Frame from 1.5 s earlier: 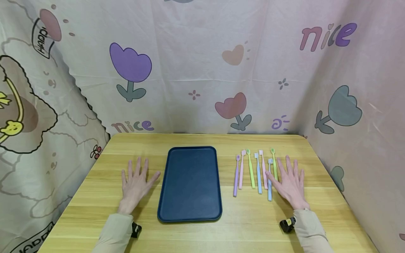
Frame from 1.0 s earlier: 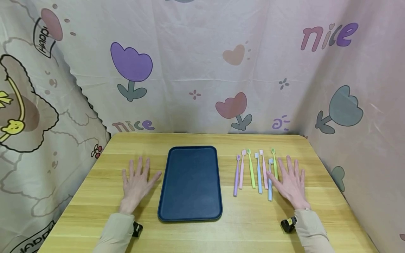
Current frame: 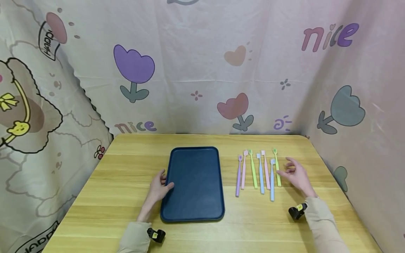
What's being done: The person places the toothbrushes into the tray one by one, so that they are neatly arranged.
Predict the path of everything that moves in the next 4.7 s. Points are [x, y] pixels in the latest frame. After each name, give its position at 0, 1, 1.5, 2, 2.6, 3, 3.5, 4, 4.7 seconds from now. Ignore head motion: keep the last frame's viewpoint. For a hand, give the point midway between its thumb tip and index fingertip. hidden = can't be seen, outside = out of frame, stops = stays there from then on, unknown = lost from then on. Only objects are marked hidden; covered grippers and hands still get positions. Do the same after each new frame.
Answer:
dark blue tray: [194, 183] [204, 185] stops
green toothbrush: [277, 167] [277, 167] [277, 168] [277, 169] [276, 168] [276, 170] [277, 167] [271, 160] [242, 164]
left hand: [163, 178] [173, 183] stops
right hand: [280, 166] [277, 167] [277, 169] [278, 170] [276, 169] [275, 172] [275, 169] [268, 164] [239, 167]

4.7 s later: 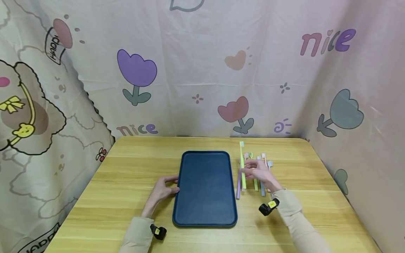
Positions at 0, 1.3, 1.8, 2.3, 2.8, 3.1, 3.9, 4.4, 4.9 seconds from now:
green toothbrush: [242, 166] [202, 174] [195, 176] [192, 178] [191, 179] [190, 179] [189, 179] stops
right hand: [239, 169] [196, 178] [190, 181] [186, 181] [184, 182] [184, 182] [183, 183] stops

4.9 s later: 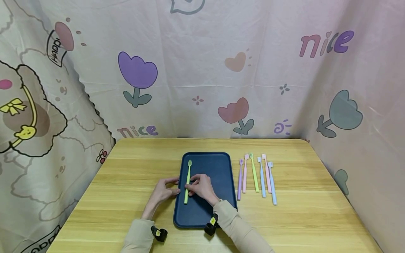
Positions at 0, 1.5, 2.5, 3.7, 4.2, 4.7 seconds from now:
right hand: [182, 185] [198, 181] [268, 181] [273, 183] stops

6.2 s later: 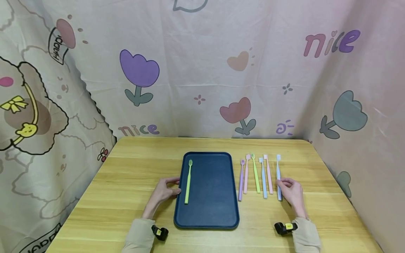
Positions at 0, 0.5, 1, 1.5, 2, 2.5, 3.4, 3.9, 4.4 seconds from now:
light blue toothbrush: [279, 178] [275, 173] [262, 173] [245, 175] [230, 175] [218, 177] [204, 179] [200, 180] [197, 181]
right hand: [276, 182] [271, 179] [258, 178] [241, 180] [225, 180] [213, 182] [199, 183] [194, 186] [191, 186]

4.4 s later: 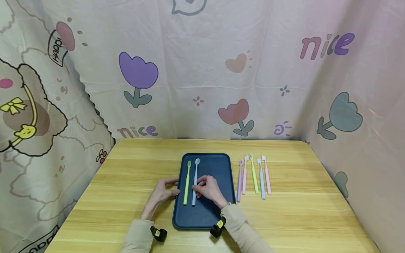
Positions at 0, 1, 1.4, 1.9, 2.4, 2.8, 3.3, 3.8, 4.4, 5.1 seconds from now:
right hand: [190, 187] [188, 186] [189, 187] [188, 187] [188, 187] [188, 188] [187, 188] [187, 187] [196, 185] [246, 178]

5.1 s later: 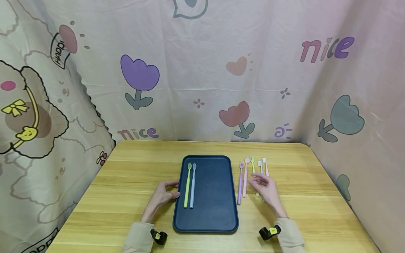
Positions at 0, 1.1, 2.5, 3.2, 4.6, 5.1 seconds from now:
right hand: [247, 180] [264, 181] [265, 183] [266, 184] [266, 181] [263, 178]

